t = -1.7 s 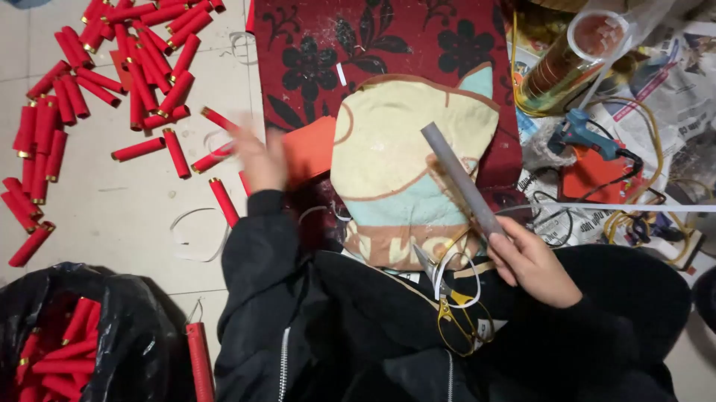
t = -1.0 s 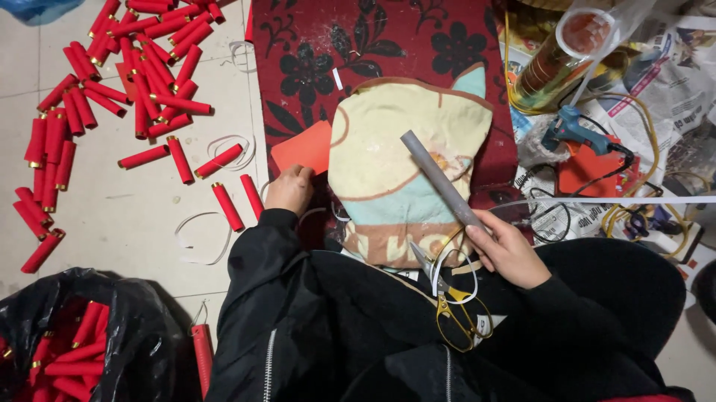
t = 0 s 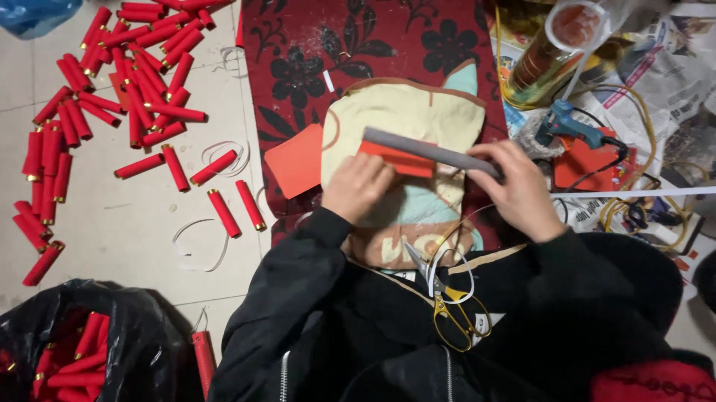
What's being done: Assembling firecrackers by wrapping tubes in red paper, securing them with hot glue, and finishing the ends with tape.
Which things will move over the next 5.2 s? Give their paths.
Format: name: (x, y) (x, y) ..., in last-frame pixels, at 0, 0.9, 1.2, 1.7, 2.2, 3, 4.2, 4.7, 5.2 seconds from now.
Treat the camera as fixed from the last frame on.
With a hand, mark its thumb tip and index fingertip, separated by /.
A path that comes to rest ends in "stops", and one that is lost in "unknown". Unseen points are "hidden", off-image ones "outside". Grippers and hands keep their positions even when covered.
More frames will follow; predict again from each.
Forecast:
grey plastic pipe: (432, 152) (428, 162) (424, 164) (424, 164) (424, 165) (421, 165) (420, 152) stops
blue hot glue gun: (568, 125) (568, 125) (568, 125) (568, 125) (568, 125) (568, 125) (566, 115) (557, 95) (393, 138)
left hand: (390, 173)/(388, 172) (392, 161)/(392, 160) (392, 173)/(387, 165) (389, 172)/(385, 169) (383, 170)/(383, 169) (375, 187)/(369, 170) (393, 182)/(394, 151) (392, 181)/(391, 153) (393, 186)/(393, 157)
right hand: (471, 174)/(470, 152) (452, 154)/(454, 158) (419, 174)/(420, 161) (444, 176)/(442, 156) (445, 177)/(444, 159) (417, 175)/(418, 160) (562, 111)/(593, 109) (555, 111)/(569, 105) (394, 152)/(395, 137)

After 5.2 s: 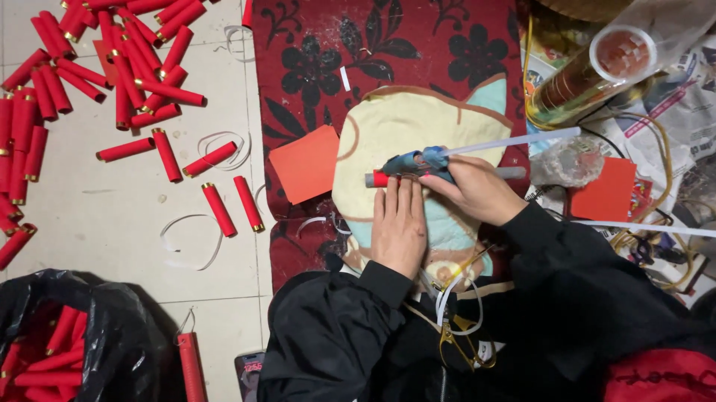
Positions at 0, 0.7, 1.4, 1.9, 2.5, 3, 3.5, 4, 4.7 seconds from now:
grey plastic pipe: (445, 176) (447, 176) (449, 171) (450, 172) (454, 173) (511, 207) (418, 196) (384, 199) (420, 228)
red paper wrapper: (409, 179) (415, 177) (418, 172) (417, 173) (415, 170) (478, 195) (402, 171) (375, 166) (431, 199)
blue hot glue gun: (423, 164) (496, 161) (602, 151) (606, 172) stops
gold tape strip with white backing: (468, 266) (468, 266) (468, 266) (468, 266) (468, 266) (468, 266) (468, 266) (463, 285) (479, 214)
left hand: (414, 212)/(417, 181) (415, 214)/(418, 183) (428, 197)/(419, 166) (413, 190)/(417, 164) (397, 192)/(380, 134) (395, 195)/(378, 136) (409, 169)/(408, 146) (377, 159)/(385, 145) (447, 207)/(461, 208)
right hand: (423, 179)/(423, 160) (493, 174)/(511, 165) (586, 169)/(630, 173) (426, 180)/(426, 173) (437, 177)/(436, 166) (495, 207)/(493, 193) (425, 190)/(419, 167) (476, 287)/(471, 281) (503, 221)/(508, 213)

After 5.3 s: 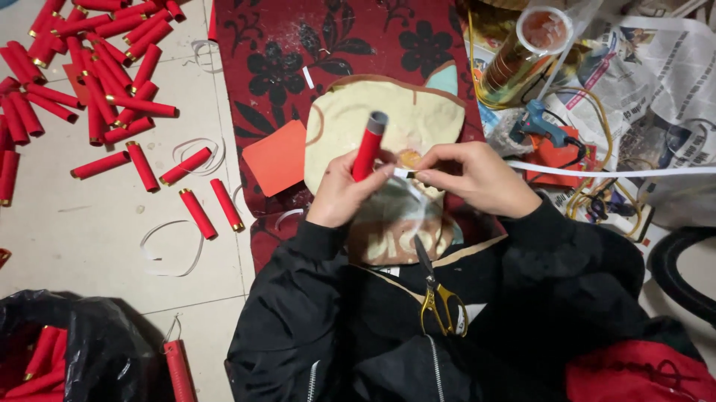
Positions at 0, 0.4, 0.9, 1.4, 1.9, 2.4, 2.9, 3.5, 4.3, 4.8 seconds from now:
grey plastic pipe: (364, 170) (360, 165) (363, 162) (363, 149) (365, 151) (351, 164) (351, 197) (364, 210) (376, 206) (382, 208)
red paper wrapper: (367, 154) (359, 153) (362, 149) (364, 137) (367, 139) (352, 153) (349, 180) (362, 192) (374, 186) (380, 189)
gold tape strip with white backing: (408, 174) (400, 159) (404, 162) (401, 132) (396, 130) (388, 134) (397, 137) (402, 138) (410, 138) (411, 139)
left hand: (395, 170)/(392, 155) (388, 156)/(388, 130) (390, 156)/(392, 134) (374, 137)/(359, 101) (360, 136)/(368, 95) (348, 132)/(353, 107) (330, 136)/(364, 117) (352, 153)/(364, 143) (354, 138)/(385, 132) (360, 143)/(387, 135)
right hand: (418, 172)/(412, 171) (398, 167)/(403, 156) (401, 167)/(406, 140) (392, 133)/(390, 117) (381, 132)/(381, 120) (408, 144)/(407, 132) (461, 138)/(467, 141) (446, 127)/(452, 132) (457, 129)/(468, 135) (449, 130)/(457, 135)

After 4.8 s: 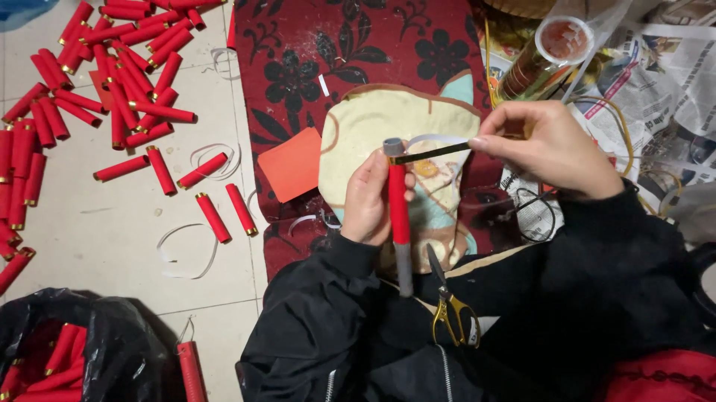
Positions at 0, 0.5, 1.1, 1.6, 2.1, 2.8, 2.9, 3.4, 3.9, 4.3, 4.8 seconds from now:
grey plastic pipe: (399, 219) (393, 216) (390, 223) (393, 218) (397, 223) (410, 232) (399, 237) (395, 226) (440, 240) (514, 202) (496, 104)
red paper wrapper: (398, 200) (393, 193) (390, 195) (388, 194) (391, 199) (404, 205) (394, 206) (379, 203) (192, 175) (53, 214) (53, 214)
red paper wrapper: hidden hidden hidden hidden hidden hidden hidden (291, 163) (291, 163) (293, 155) (305, 92)
gold tape strip with white backing: (432, 152) (428, 148) (443, 143) (426, 145) (433, 149) (470, 192) stops
gold-handled scissors: (446, 298) (445, 297) (444, 295) (473, 303) (426, 230) (446, 216) (455, 235) (437, 280) stops
left hand: (380, 154)/(406, 146) (392, 146)/(398, 142) (390, 150)/(397, 153) (380, 150)/(381, 153) (383, 157)/(382, 155) (386, 162)/(400, 158) (375, 160)/(394, 156) (377, 157)/(374, 160) (171, 147)/(152, 150) (310, 190)/(310, 161) (298, 128)/(304, 118)
right hand: (470, 143)/(478, 148) (452, 149)/(453, 139) (447, 331)/(449, 286) (482, 342)/(466, 298) (426, 247)/(418, 221) (442, 230)/(441, 208) (448, 254)/(453, 228) (425, 284)/(414, 256) (477, 275)/(468, 227) (554, 249)/(538, 210) (528, 143)/(524, 121)

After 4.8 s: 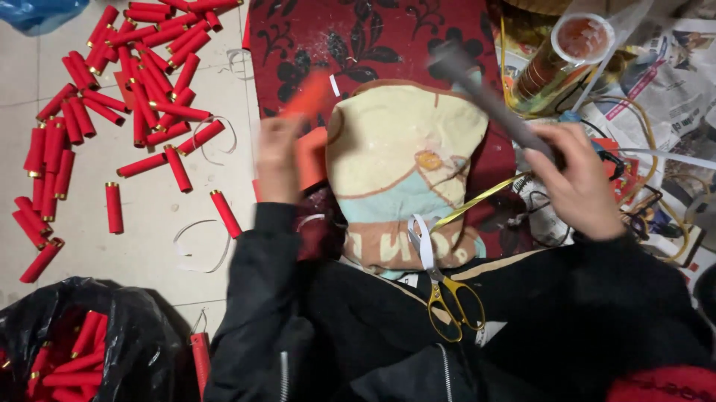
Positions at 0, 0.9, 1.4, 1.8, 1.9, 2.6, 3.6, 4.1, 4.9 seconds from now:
grey plastic pipe: (499, 112) (428, 161) (426, 165) (426, 168) (424, 168) (424, 157) stops
red paper wrapper: (307, 100) (396, 151) (395, 158) (393, 161) (392, 161) (393, 156) (391, 153) stops
blue hot glue gun: (575, 125) (575, 125) (575, 125) (575, 125) (575, 125) (575, 125) (600, 103) (411, 132) (441, 132)
left hand: (302, 134)/(308, 124) (398, 166)/(395, 162) (392, 170)/(390, 161) (374, 177)/(374, 162) (375, 180)/(376, 161) (385, 165)/(383, 162) (395, 183)/(394, 152) stops
right hand: (531, 152)/(528, 130) (455, 161)/(454, 154) (429, 173)/(427, 160) (420, 175)/(417, 162) (419, 176)/(418, 162) (418, 165)/(422, 157) (607, 130)/(628, 138) (421, 150)/(420, 129) (452, 149)/(454, 131)

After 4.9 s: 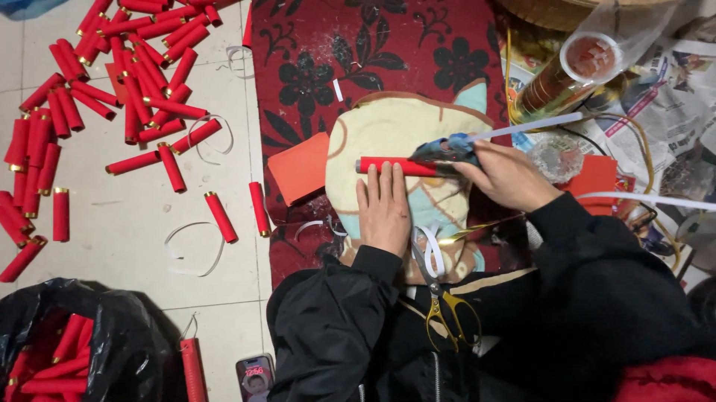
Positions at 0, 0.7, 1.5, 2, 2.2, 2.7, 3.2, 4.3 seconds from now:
grey plastic pipe: (430, 169) (431, 167) (434, 166) (434, 166) (433, 165) (442, 172) (490, 208) (307, 178)
red paper wrapper: (397, 166) (399, 166) (403, 164) (402, 164) (402, 164) (413, 163) (464, 193) (284, 148)
blue hot glue gun: (450, 150) (479, 151) (577, 156) (578, 166) stops
gold tape strip with white backing: (464, 232) (464, 232) (464, 232) (464, 232) (464, 232) (464, 232) (464, 232) (454, 264)
left hand: (395, 201)/(398, 167) (395, 199)/(399, 166) (399, 184)/(402, 154) (398, 183)/(403, 155) (411, 187)/(403, 156) (393, 187)/(360, 138) (393, 188)/(360, 140) (283, 148)/(302, 132)
right hand: (460, 167)/(462, 149) (485, 171)/(497, 163) (580, 161)/(595, 147) (466, 166)/(463, 157) (422, 173)/(423, 163) (440, 178)/(432, 163) (486, 215)/(481, 198) (461, 247)/(462, 244)

